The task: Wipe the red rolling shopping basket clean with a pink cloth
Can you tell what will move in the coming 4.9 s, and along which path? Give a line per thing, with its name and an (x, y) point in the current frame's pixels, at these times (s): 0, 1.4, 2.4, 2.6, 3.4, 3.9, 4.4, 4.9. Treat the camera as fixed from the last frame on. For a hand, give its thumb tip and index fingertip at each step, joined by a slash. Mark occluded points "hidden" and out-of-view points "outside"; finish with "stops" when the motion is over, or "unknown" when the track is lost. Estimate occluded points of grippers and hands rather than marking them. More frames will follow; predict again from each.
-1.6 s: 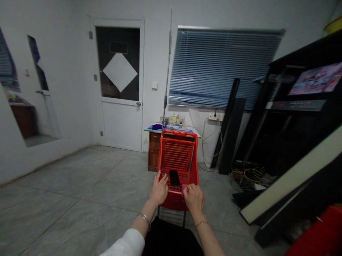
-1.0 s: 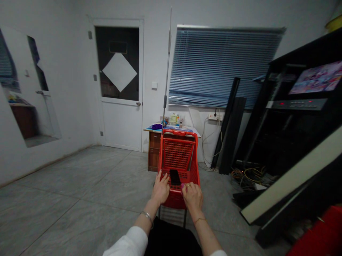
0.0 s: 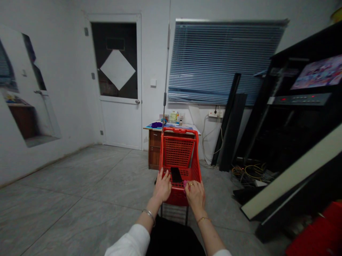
red rolling shopping basket: (180, 164) (179, 165) (178, 165) (179, 165) (176, 167) (179, 169) (187, 172) (197, 177)
pink cloth: (185, 183) (182, 179) (178, 189) (187, 188) (179, 179) (171, 187) (170, 184) (175, 183)
left hand: (168, 182)/(171, 175) (170, 182)/(173, 177) (169, 182)/(172, 177) (171, 183)/(173, 177) (167, 186)/(170, 177) (158, 186)/(165, 177) (162, 183)/(165, 176) (159, 183)/(165, 177)
right hand: (188, 182)/(187, 184) (189, 171)/(186, 170) (179, 182)/(180, 185) (188, 182)/(190, 186) (178, 175)/(179, 177) (170, 181)/(173, 184) (168, 179)/(170, 179) (175, 182)/(174, 179)

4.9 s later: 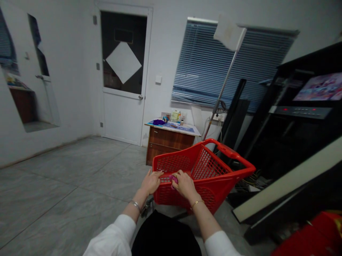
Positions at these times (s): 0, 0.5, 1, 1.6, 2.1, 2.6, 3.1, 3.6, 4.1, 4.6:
red rolling shopping basket: (196, 176) (194, 180) (195, 183) (194, 182) (196, 181) (196, 181) (194, 180) stops
pink cloth: (174, 181) (167, 180) (183, 180) (185, 178) (174, 182) (184, 179) (206, 171) (183, 177) (178, 177) (198, 174)
left hand: (158, 179)/(164, 173) (161, 175)/(162, 168) (162, 174)/(162, 169) (164, 173)/(166, 169) (167, 175)/(168, 171) stops
right hand: (174, 179)/(173, 176) (167, 175)/(169, 176) (185, 175)/(185, 174) (187, 173)/(187, 175) (175, 175)/(176, 177) (187, 173)/(189, 175) (207, 167)/(208, 169) (185, 173)/(187, 175) (179, 173)/(180, 175) (201, 169)/(202, 171)

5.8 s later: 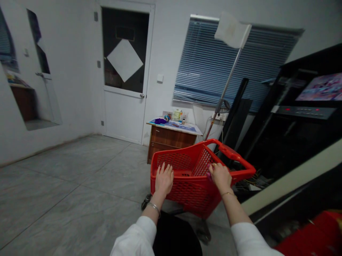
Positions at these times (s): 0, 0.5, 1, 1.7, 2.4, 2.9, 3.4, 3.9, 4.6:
pink cloth: (209, 172) (181, 172) (184, 175) (194, 171) (191, 172) (210, 172) (185, 171) (181, 171) (184, 171)
left hand: (172, 172)/(173, 166) (172, 173)/(173, 166) (173, 181)/(173, 169) (174, 184)/(172, 170) (176, 185)/(173, 170) stops
right hand: (211, 166)/(212, 168) (178, 173)/(182, 169) (185, 179)/(182, 169) (195, 169)/(195, 169) (192, 170)/(193, 169) (208, 168)/(209, 166) (187, 171)/(187, 169) (182, 171)/(182, 169) (184, 172)/(183, 169)

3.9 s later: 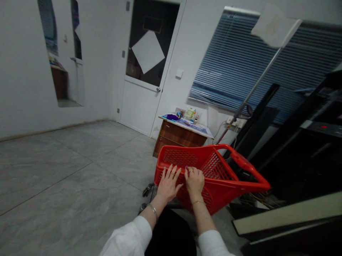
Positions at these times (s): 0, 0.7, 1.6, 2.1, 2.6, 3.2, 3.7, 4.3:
red rolling shopping basket: (203, 181) (202, 180) (201, 179) (201, 179) (200, 179) (198, 177) stops
pink cloth: (186, 170) (190, 170) (209, 173) (184, 169) (220, 175) (222, 171) (209, 170) (201, 169)
left hand: (182, 184)/(181, 169) (180, 182)/(181, 169) (179, 182)/(181, 169) (178, 182)/(181, 169) (180, 181)/(181, 169) (178, 181)/(180, 169) (175, 178)/(180, 168) (175, 178)/(180, 168)
right hand: (188, 170)/(188, 168) (190, 171)/(189, 168) (209, 173)/(208, 170) (183, 170)/(183, 167) (214, 174)/(213, 170) (224, 173)/(223, 171) (211, 171)/(210, 169) (202, 170)/(202, 169)

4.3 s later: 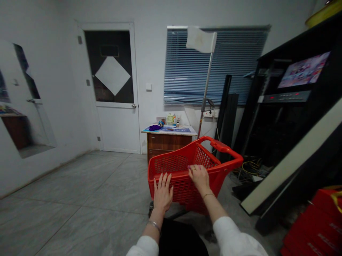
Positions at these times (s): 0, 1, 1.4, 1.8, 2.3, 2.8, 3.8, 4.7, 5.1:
pink cloth: (190, 168) (207, 164) (189, 165) (183, 167) (211, 160) (191, 165) (209, 161) (184, 168) (206, 163)
right hand: (191, 169)/(191, 168) (201, 165)/(200, 163) (191, 165)/(191, 166) (184, 167)/(184, 168) (208, 159)/(209, 160) (193, 165)/(193, 165) (208, 160)/(208, 161) (184, 167)/(185, 168) (206, 161)/(207, 161)

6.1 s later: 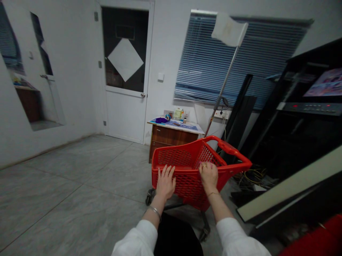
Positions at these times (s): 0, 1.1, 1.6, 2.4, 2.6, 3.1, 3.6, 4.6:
pink cloth: (203, 165) (195, 165) (182, 167) (183, 167) (220, 166) (179, 167) (209, 165) (180, 166)
right hand: (202, 164)/(201, 165) (196, 166)/(196, 165) (182, 168)/(181, 166) (186, 168)/(184, 167) (211, 165)/(210, 162) (178, 169)/(178, 167) (208, 165)/(207, 163) (181, 168)/(180, 166)

